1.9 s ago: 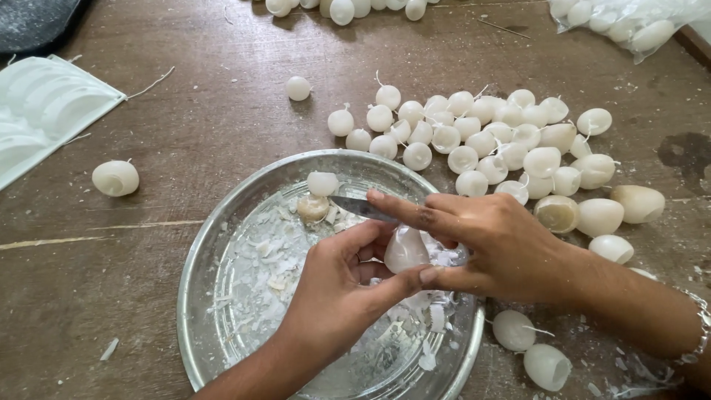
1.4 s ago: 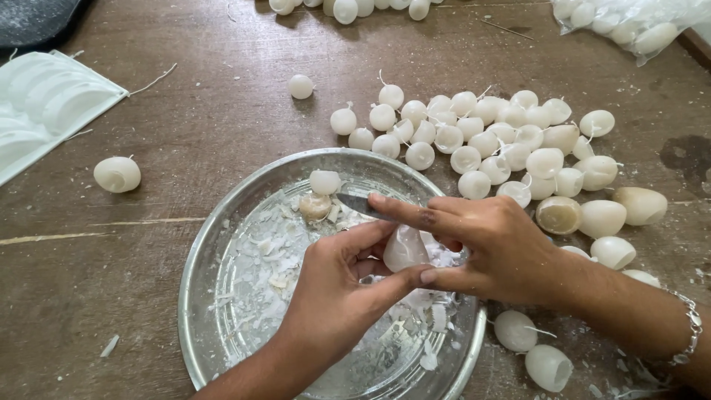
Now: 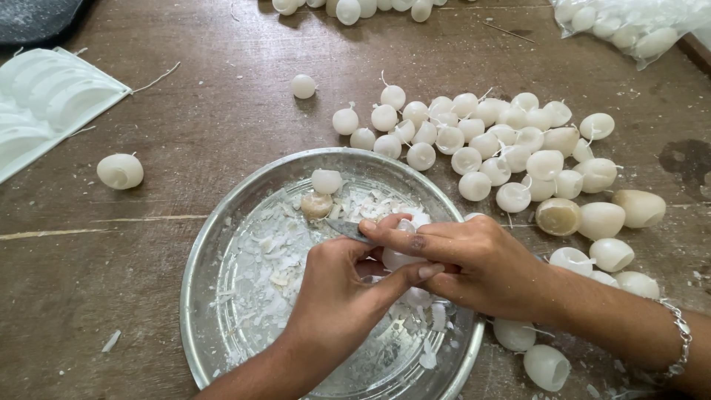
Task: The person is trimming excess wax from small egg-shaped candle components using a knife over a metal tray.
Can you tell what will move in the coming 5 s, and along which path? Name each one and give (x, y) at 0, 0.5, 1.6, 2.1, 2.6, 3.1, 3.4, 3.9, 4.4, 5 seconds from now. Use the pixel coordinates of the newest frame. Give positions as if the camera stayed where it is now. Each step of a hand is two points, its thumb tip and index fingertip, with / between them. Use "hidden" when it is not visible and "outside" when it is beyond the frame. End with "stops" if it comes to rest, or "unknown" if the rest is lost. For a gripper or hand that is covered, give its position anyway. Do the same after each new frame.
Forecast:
knife with blue handle: (364, 233) (361, 233) (401, 218) (382, 227) (385, 237) (385, 222) (382, 229) (378, 235) (392, 217) (377, 231)
egg-shaped white wax candle: (402, 256) (398, 254) (403, 241) (401, 250) (401, 251) (406, 250) (406, 254) (408, 256) (407, 247) (405, 255)
left hand: (422, 272)/(416, 247) (413, 266)/(397, 225) (414, 260)/(407, 238) (418, 267)/(409, 258) (419, 265)/(413, 255) (419, 265)/(404, 263) (426, 267)/(406, 274) (425, 267)/(407, 285) (427, 266)/(408, 254) (424, 272)/(397, 271)
right hand: (419, 273)/(373, 232) (412, 276)/(365, 226) (409, 277)/(385, 187) (409, 277)/(376, 205) (409, 270)/(380, 212) (412, 279)/(382, 200) (412, 275)/(378, 211) (408, 280)/(378, 217) (410, 273)/(386, 194) (407, 279)/(377, 212)

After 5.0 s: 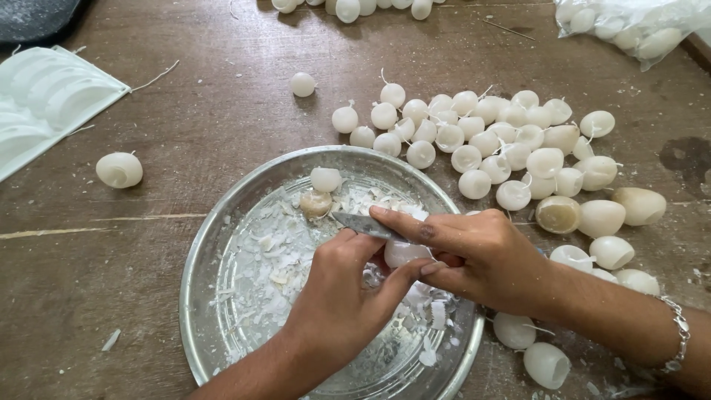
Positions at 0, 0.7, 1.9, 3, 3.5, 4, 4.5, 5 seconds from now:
knife with blue handle: (378, 229) (376, 242) (385, 245) (412, 228) (420, 218) (402, 229) (391, 236) (390, 246)
egg-shaped white wax candle: (405, 253) (403, 260) (406, 259) (399, 239) (395, 238) (400, 244) (400, 250) (398, 256)
left hand: (424, 270)/(397, 269) (422, 268)/(399, 289) (422, 267)/(414, 260) (418, 267)/(391, 202) (414, 266)/(398, 216) (416, 262)/(396, 204) (414, 263)/(396, 214) (418, 268)/(404, 224)
right hand: (407, 277)/(378, 210) (404, 277)/(372, 226) (410, 273)/(379, 226) (442, 238)/(413, 196) (441, 231)/(416, 193) (438, 251)/(399, 205) (418, 274)/(393, 220) (425, 268)/(390, 229)

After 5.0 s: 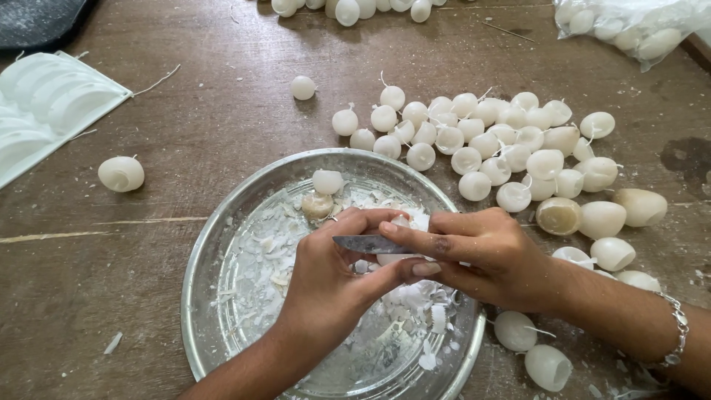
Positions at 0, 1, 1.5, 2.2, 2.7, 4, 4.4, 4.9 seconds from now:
knife with blue handle: (389, 246) (405, 223) (400, 225) (395, 238) (393, 232) (394, 232) (392, 232) (388, 238)
egg-shaped white wax candle: (398, 256) (413, 240) (411, 242) (410, 251) stops
left hand: (417, 267)/(403, 224) (408, 255)/(410, 242) (408, 256)/(411, 249) (409, 257)/(417, 254) (407, 255)/(417, 253) (410, 251)/(416, 245) (412, 257)/(422, 255) (407, 255)/(415, 215)
right hand: (424, 268)/(389, 228) (426, 270)/(407, 203) (422, 267)/(398, 209) (423, 271)/(398, 217) (423, 267)/(393, 213) (418, 277)/(392, 214) (420, 280)/(390, 216) (422, 279)/(389, 219)

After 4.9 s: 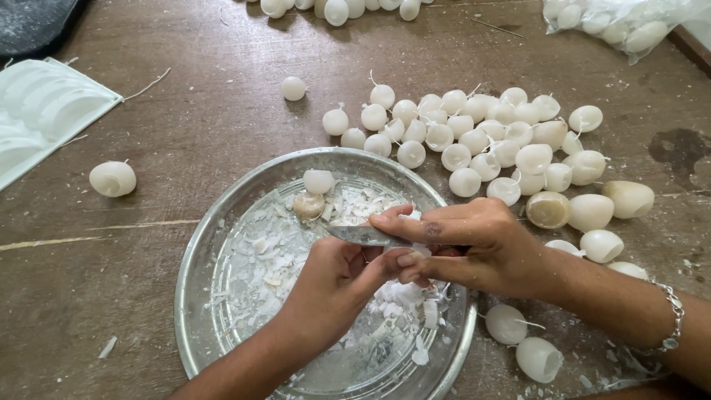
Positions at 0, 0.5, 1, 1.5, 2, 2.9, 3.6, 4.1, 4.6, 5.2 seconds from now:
knife with blue handle: (380, 238) (380, 241) (398, 228) (386, 222) (382, 224) (376, 242) (377, 250) (384, 221) (378, 234) (383, 208)
left hand: (399, 255)/(407, 214) (402, 255)/(406, 211) (407, 257)/(408, 250) (412, 275)/(416, 243) (413, 272)/(404, 259) (412, 272)/(409, 217) (414, 272)/(409, 217) (412, 271)/(405, 240) (420, 272)/(409, 239) (417, 271)/(412, 225)
right hand: (415, 278)/(380, 219) (415, 276)/(381, 221) (412, 279)/(383, 208) (405, 283)/(380, 205) (405, 283)/(379, 209) (412, 285)/(377, 226) (409, 284)/(374, 233) (404, 283)/(378, 206) (407, 282)/(377, 219) (399, 280)/(377, 190)

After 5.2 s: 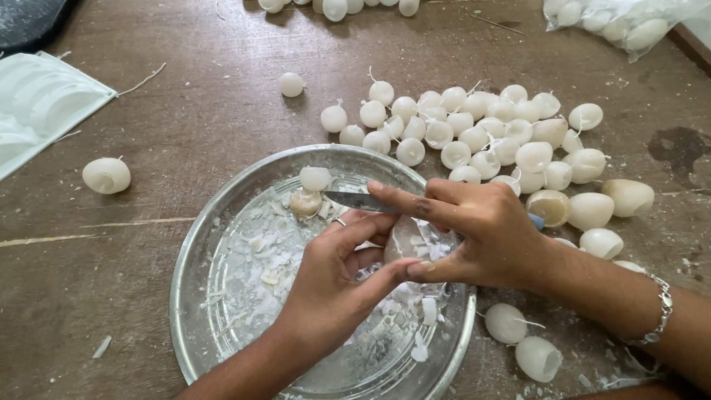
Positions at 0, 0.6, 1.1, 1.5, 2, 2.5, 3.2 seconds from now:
knife with blue handle: (383, 204) (377, 210) (376, 237) (378, 250) (381, 224) (384, 216) (377, 240)
left hand: (418, 268)/(412, 222) (411, 266)/(398, 227) (413, 266)/(407, 223) (419, 272)/(412, 220) (413, 257)/(404, 222) (412, 261)/(408, 245) (415, 262)/(411, 220)
right hand: (399, 277)/(378, 186) (400, 277)/(379, 195) (406, 280)/(376, 223) (408, 280)/(377, 235) (405, 270)/(380, 209) (401, 273)/(380, 200) (406, 278)/(374, 223)

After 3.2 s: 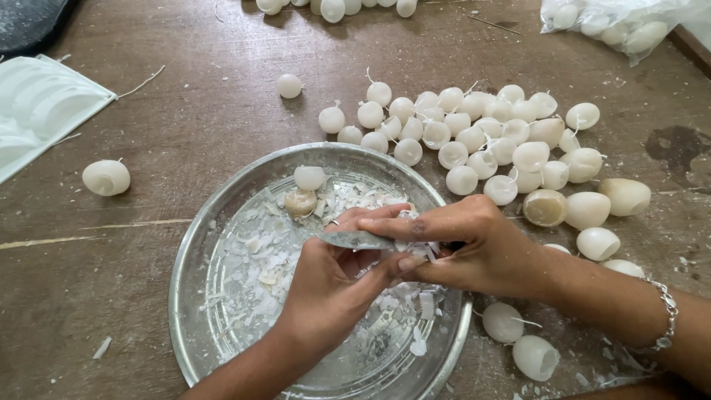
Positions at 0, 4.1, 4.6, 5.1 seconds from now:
knife with blue handle: (373, 242) (360, 250) (377, 226) (401, 224)
egg-shaped white wax candle: (409, 247) (356, 243) stops
right hand: (402, 280)/(370, 225) (372, 244)/(338, 218) (379, 232)/(353, 187) (393, 253)/(370, 207)

